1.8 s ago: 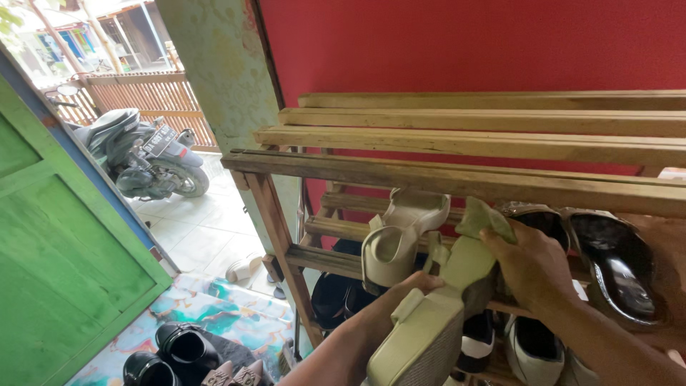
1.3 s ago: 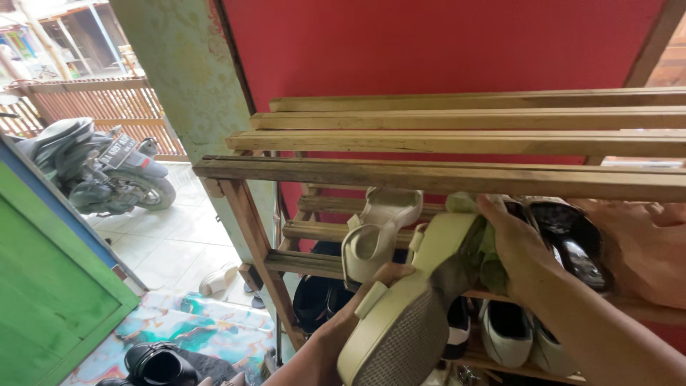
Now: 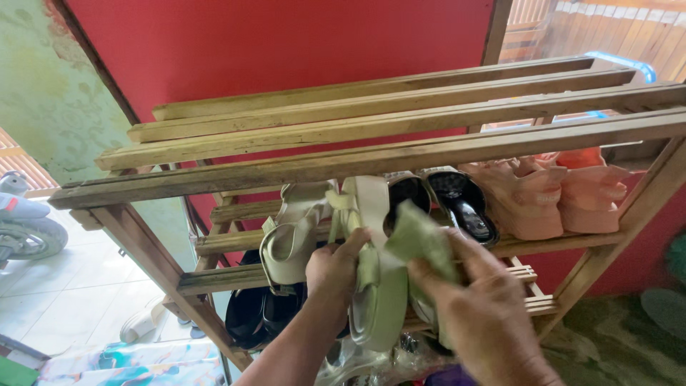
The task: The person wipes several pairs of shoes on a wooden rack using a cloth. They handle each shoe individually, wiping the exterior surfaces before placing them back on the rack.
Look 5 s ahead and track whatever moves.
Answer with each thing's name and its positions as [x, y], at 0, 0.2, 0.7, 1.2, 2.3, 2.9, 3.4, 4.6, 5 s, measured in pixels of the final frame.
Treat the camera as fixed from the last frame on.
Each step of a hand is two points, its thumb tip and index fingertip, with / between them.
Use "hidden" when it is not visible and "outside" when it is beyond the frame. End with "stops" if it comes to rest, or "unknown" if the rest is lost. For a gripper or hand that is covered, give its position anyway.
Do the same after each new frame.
light green cloth: [420, 241] [404, 321] [444, 244] [476, 321] [406, 297] [362, 272] [358, 233] [341, 229] [341, 232]
cream platform sandal: [373, 263] [370, 260] [398, 294] [419, 334] [369, 240] [346, 235] [344, 209] [336, 207] [333, 211]
cream platform sandal: [294, 234] [294, 234] [294, 234] [294, 234] [299, 219] [295, 215] [293, 211] [280, 218] [284, 219]
left hand: [366, 231]/[367, 256] [362, 231]/[361, 253] [420, 304]/[379, 268] [436, 385]/[404, 304] [313, 262]/[295, 214] [311, 257]/[297, 219] [311, 255]/[293, 220] [296, 257]/[284, 231] [295, 256]/[288, 229]
right hand: [422, 275]/[425, 251] [402, 341]/[391, 298] [451, 296]/[448, 191] [499, 385]/[461, 272] [379, 284]/[387, 279] [327, 283]/[374, 236] [330, 252]/[369, 222] [319, 243]/[354, 211] [321, 247]/[355, 216]

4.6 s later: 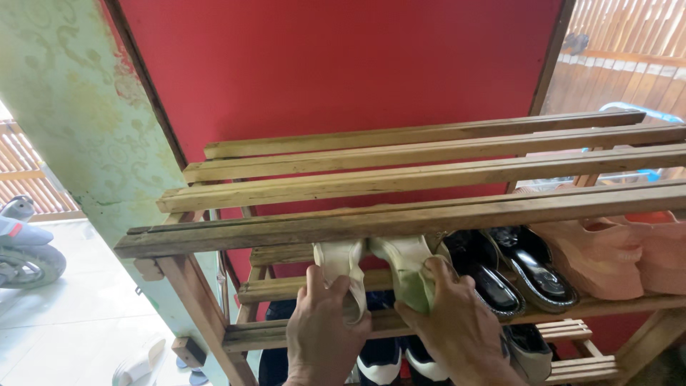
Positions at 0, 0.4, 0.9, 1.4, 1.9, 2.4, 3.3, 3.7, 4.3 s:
light green cloth: [416, 287] [417, 291] [424, 309] [432, 319] [451, 329] [459, 335] [418, 300] [402, 291] [458, 363]
cream platform sandal: [409, 263] [407, 267] [417, 273] [423, 274] [439, 270] [454, 273] [417, 273] [402, 268] [426, 316]
cream platform sandal: [341, 270] [346, 271] [347, 269] [348, 266] [361, 262] [367, 274] [347, 266] [342, 264] [349, 324]
left hand: [367, 318]/[350, 287] [365, 318]/[357, 285] [374, 313]/[363, 283] [373, 334]/[346, 272] [386, 348]/[356, 271] [399, 379]/[370, 294] [392, 316]/[323, 260] [375, 325]/[342, 274] outside/[329, 350]
right hand: [393, 304]/[427, 267] [397, 309]/[430, 273] [422, 344]/[435, 269] [441, 361]/[438, 264] [468, 369]/[456, 272] [483, 370]/[463, 272] [408, 327]/[430, 283] [374, 306]/[428, 274] [434, 384]/[479, 343]

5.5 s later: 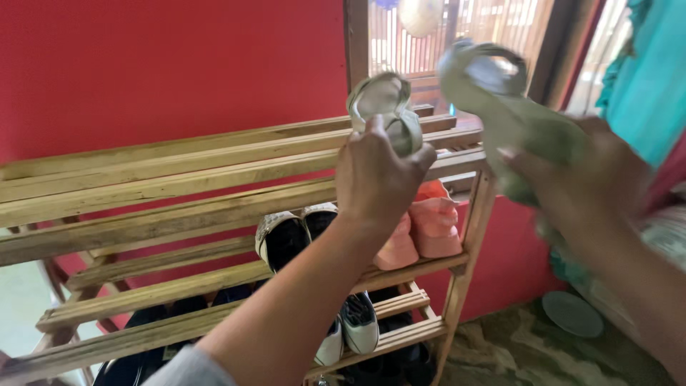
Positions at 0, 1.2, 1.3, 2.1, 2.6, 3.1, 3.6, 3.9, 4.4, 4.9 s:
light green cloth: [541, 145] [492, 179] [493, 184] [265, 363] outside outside outside outside outside outside
cream platform sandal: [386, 116] [403, 119] [403, 118] hidden hidden hidden hidden hidden hidden hidden
left hand: [436, 147]/[381, 119] [457, 153]/[397, 99] [456, 152]/[396, 98] outside outside outside outside outside outside outside
right hand: [507, 154]/[551, 132] [470, 152]/[520, 105] [472, 160]/[531, 101] outside outside outside outside outside outside outside

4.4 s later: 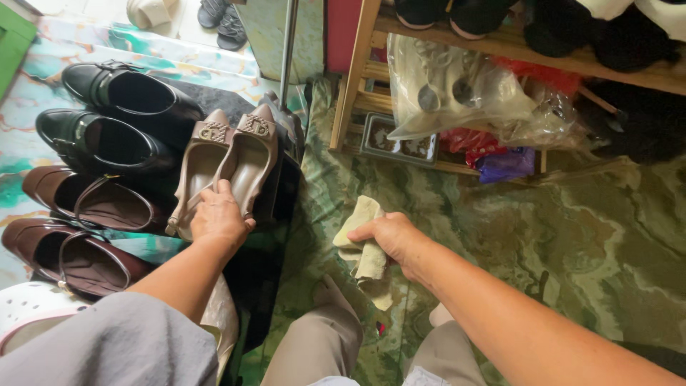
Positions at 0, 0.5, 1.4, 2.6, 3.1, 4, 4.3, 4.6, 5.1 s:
light green cloth: [367, 251] [365, 226] hidden hidden outside outside stops
beige slingback shoe with buckle: [252, 163] [266, 182] outside hidden outside outside stops
left hand: [256, 223]/[222, 192] [283, 221]/[249, 207] outside unknown
right hand: [353, 236]/[350, 233] [364, 206]/[368, 199] outside unknown

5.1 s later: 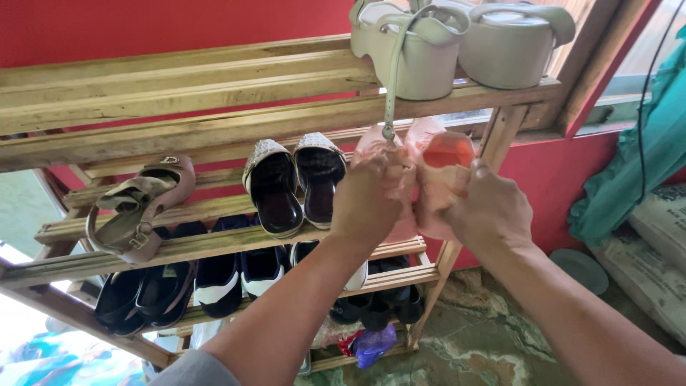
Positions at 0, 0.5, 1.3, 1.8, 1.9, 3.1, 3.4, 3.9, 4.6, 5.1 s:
pink sneaker: [388, 180] [384, 199] [377, 263] [393, 376] [394, 361] [381, 238] [383, 239] [370, 222] [367, 221] [375, 245]
pink sneaker: [442, 177] [448, 202] [463, 243] [484, 374] [478, 370] [417, 244] [417, 239] [404, 220] [407, 219] [414, 248]
left hand: [403, 183]/[394, 162] [408, 220]/[396, 218] [377, 320]/[380, 282] outside outside/[393, 375] [387, 249]/[382, 234] [393, 250]/[391, 251] [385, 240]/[386, 242] [380, 242]/[382, 254] [359, 240]/[365, 243]
right hand: [436, 215]/[475, 175] [437, 238]/[475, 215] [471, 314]/[488, 306] outside outside [427, 264]/[426, 263] [420, 265]/[419, 266] [404, 233]/[408, 236] [396, 247]/[396, 254] [371, 277]/[372, 250]

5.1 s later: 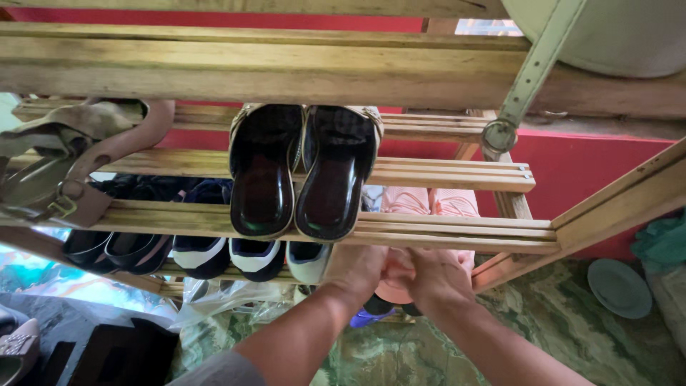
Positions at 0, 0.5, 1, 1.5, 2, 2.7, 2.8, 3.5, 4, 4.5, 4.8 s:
light green cloth: [75, 123] [75, 123] [35, 147] outside outside [81, 305] [75, 319] outside outside outside [55, 223]
beige slingback shoe with buckle: [80, 161] [80, 161] [86, 180] [153, 174] [62, 243] [188, 300] [217, 323] [177, 307] [164, 337] [138, 339] [89, 325]
pink sneaker: [405, 241] [402, 260] [402, 260] [402, 260] [402, 260] [402, 260] [402, 260] [402, 260] [402, 260] [402, 260] hidden
left hand: [384, 234]/[392, 238] [290, 288]/[288, 259] outside outside outside outside/[140, 299] [18, 314]/[165, 305] outside/[114, 306] outside/[84, 351] outside/[23, 378] outside
right hand: [391, 284]/[399, 246] [347, 321]/[367, 274] outside/[2, 114] [30, 158]/[52, 108] outside outside/[84, 354] outside/[49, 352] outside outside outside outside/[4, 272]

